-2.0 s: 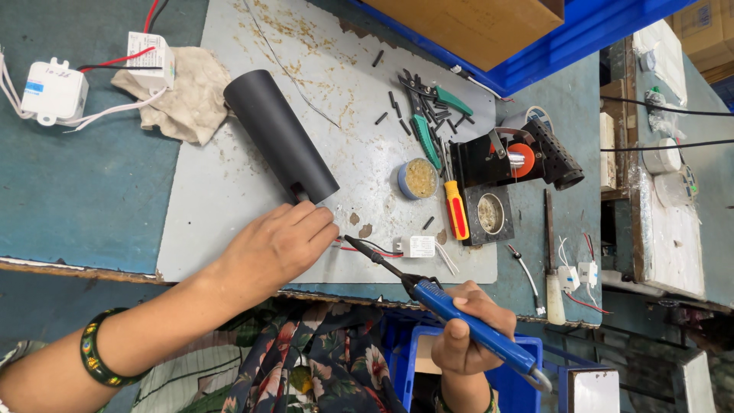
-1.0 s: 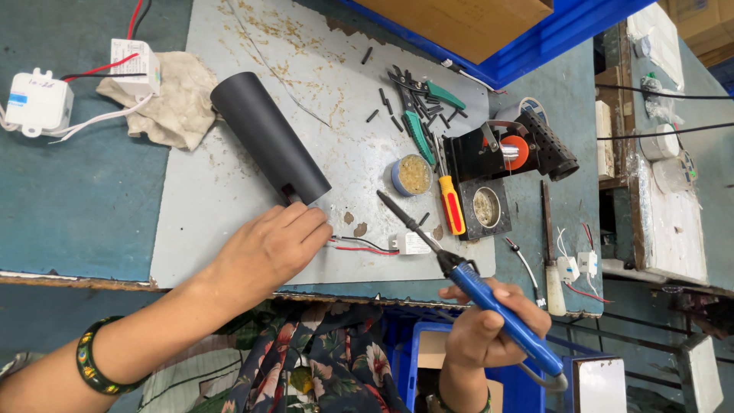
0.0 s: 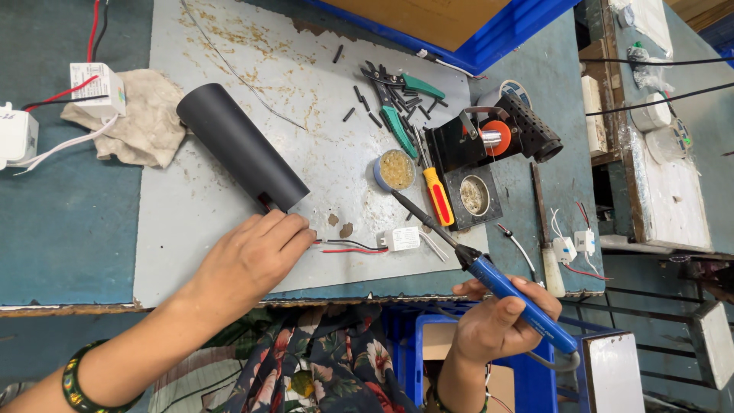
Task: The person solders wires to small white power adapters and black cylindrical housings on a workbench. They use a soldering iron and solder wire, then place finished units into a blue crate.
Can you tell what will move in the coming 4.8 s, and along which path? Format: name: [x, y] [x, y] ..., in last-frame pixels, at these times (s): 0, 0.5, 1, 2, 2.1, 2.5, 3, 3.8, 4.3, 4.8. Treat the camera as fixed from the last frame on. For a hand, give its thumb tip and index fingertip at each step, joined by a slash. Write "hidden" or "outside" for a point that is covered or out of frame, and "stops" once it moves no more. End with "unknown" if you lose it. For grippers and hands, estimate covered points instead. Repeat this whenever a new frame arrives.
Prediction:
blue soldering iron: [485, 273] [484, 274] [456, 284] [423, 195] [415, 176] [391, 162] [413, 181] [450, 307] [438, 198] [438, 200]
black cylindrical housing: [243, 148] [243, 148] [243, 148] [243, 148] [243, 148] [243, 148] [243, 148] [243, 148] [244, 152] [241, 129]
left hand: [291, 254]/[309, 234] [289, 257]/[308, 240] [291, 262]/[304, 246] [290, 265]/[303, 249] [291, 265]/[302, 250] [290, 266]/[302, 250] [289, 265]/[302, 251] [291, 265]/[303, 248] [300, 258]/[312, 242] [312, 222]/[320, 213]
right hand: [518, 303]/[523, 283] [519, 306]/[524, 286] [486, 312]/[494, 290] [451, 207]/[457, 198] [442, 185]/[445, 179] [417, 169]/[421, 164] [445, 191]/[442, 184] [490, 342]/[495, 313] [478, 234]/[461, 214] [477, 238]/[455, 215]

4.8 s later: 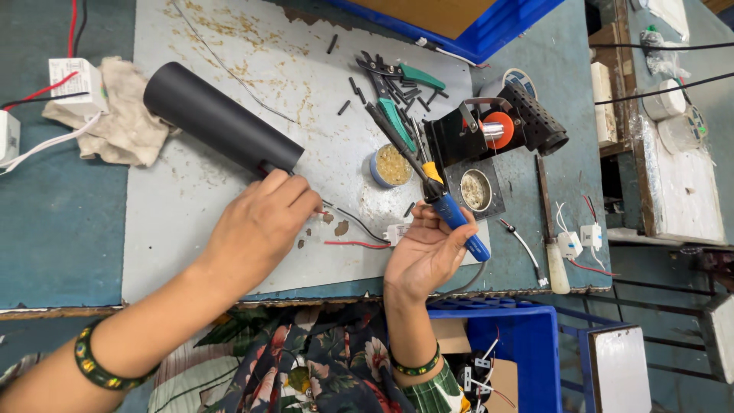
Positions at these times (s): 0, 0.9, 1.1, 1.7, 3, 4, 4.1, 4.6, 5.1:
blue soldering iron: [436, 193] [439, 195] [440, 193] [442, 194] [439, 195] [434, 183] [434, 184] [437, 180] [441, 234]
black cylindrical housing: [224, 122] [241, 127] [243, 124] [241, 133] [237, 146] stops
left hand: [302, 217]/[310, 208] [323, 224]/[331, 210] [332, 212]/[335, 199] [314, 234]/[330, 220] [308, 250]/[326, 233] [306, 249]/[318, 234] [305, 249]/[317, 233] [305, 245]/[319, 229] [304, 250]/[315, 238]
right hand: [477, 233]/[455, 208] [480, 236]/[460, 212] [482, 237]/[463, 211] [484, 235]/[464, 211] [480, 235]/[463, 212] [476, 224]/[457, 202] [476, 224]/[457, 203] [478, 222]/[457, 200] [501, 264]/[484, 245]

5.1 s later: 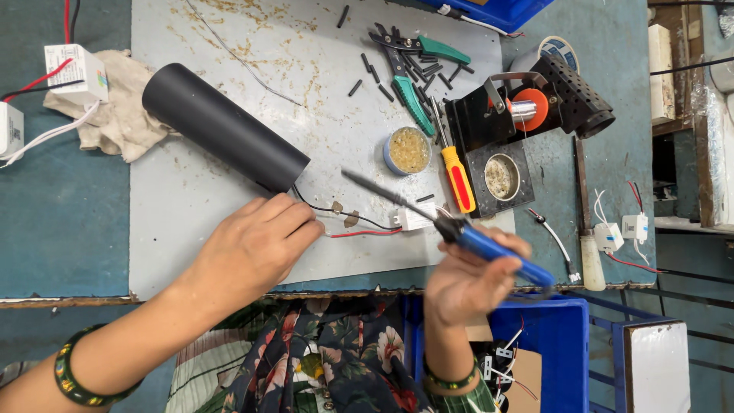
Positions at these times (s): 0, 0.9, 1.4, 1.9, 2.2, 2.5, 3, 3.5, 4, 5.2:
blue soldering iron: [452, 229] [442, 264] [430, 296] [412, 295] [401, 295] [399, 297] [397, 298] [382, 306] [399, 305] [403, 304]
right hand: [518, 266]/[500, 242] [504, 299]/[496, 274] [479, 344]/[484, 310] [457, 341]/[468, 307] [449, 337]/[459, 304] [447, 336]/[457, 305] [443, 336]/[450, 306] [420, 347]/[434, 315] [440, 346]/[450, 312] [449, 344]/[465, 313]

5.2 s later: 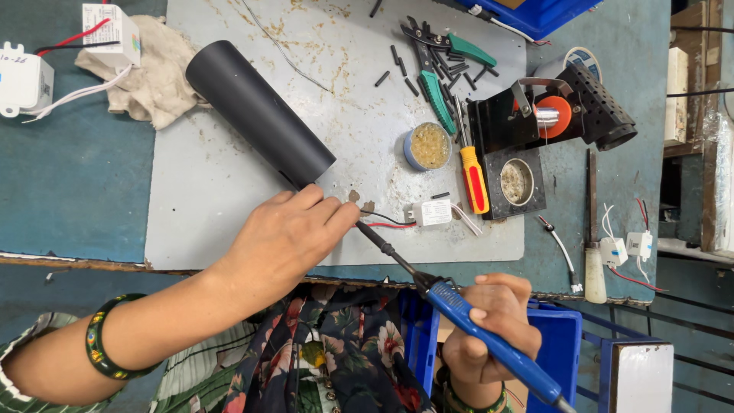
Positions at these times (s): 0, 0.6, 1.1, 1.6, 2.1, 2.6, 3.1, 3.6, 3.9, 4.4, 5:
blue soldering iron: [450, 301] [538, 274] [643, 253] [619, 164] [614, 146] stops
black cylindrical housing: [260, 115] [260, 115] [260, 115] [260, 115] [260, 115] [260, 115] [287, 92] [289, 88] [285, 92] [282, 93] [276, 92]
left hand: [316, 240]/[345, 211] [316, 236]/[341, 211] [307, 240]/[331, 219] [313, 241]/[336, 219] [317, 239]/[336, 222] [337, 230]/[352, 213] [353, 200]/[361, 193] [351, 200]/[361, 195] [348, 207]/[357, 202] [345, 206]/[359, 192] [347, 208]/[351, 204]
right hand: [473, 343]/[487, 314] [585, 322]/[586, 301] [681, 302]/[675, 282] [663, 197]/[654, 189] [531, 230]/[537, 219] [382, 230]/[385, 223] [399, 200]/[402, 197] [398, 208]/[404, 204] [397, 217]/[402, 212] [384, 217]/[391, 202] [383, 223]/[390, 220]

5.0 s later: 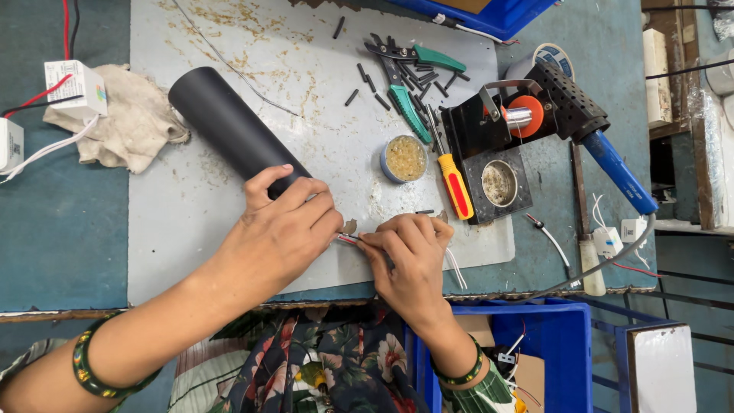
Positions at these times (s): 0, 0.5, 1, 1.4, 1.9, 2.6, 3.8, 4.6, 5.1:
black cylindrical housing: [239, 132] [234, 144] [279, 174] [332, 239] [319, 231] [303, 260] hidden hidden hidden
small white power adapter: hidden [427, 252] [454, 249] [408, 187] [373, 216] [339, 241] hidden hidden hidden
left hand: [323, 232]/[328, 227] [270, 228]/[314, 190] [288, 217]/[325, 160] [355, 271]/[352, 183] [342, 265]/[341, 178] [334, 289]/[329, 193] unknown
right hand: [362, 242]/[367, 239] [411, 264]/[422, 230] [439, 252]/[463, 225] [416, 203]/[439, 141] [365, 232]/[400, 204] [351, 245]/[368, 202] unknown

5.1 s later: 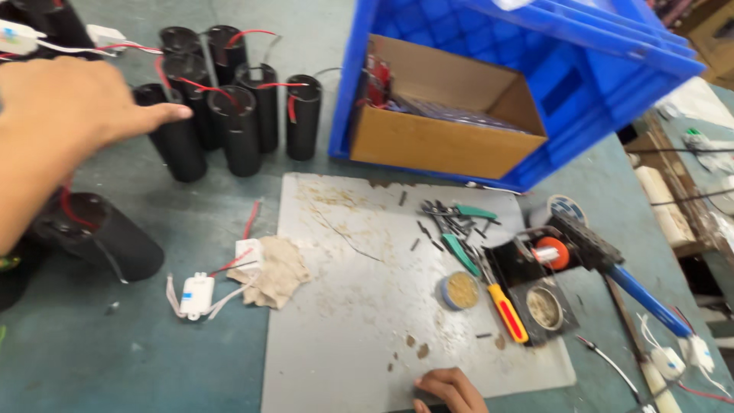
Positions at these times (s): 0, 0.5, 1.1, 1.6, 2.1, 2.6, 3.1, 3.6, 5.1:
white power adapter with blue sticker: [197, 295] [197, 295] [252, 334] [436, 386] [492, 381] [473, 367] [502, 369] [572, 313] [554, 340]
white power adapter with printed label: [248, 255] [248, 255] [280, 300] [323, 327] stops
right hand: [417, 393]/[425, 382] [443, 393]/[453, 393] [438, 397]/[440, 387] [453, 407]/[447, 366] [490, 397]/[507, 365] [475, 384]/[475, 350] [501, 378]/[512, 353] [569, 323]/[559, 298] [545, 346]/[566, 329]

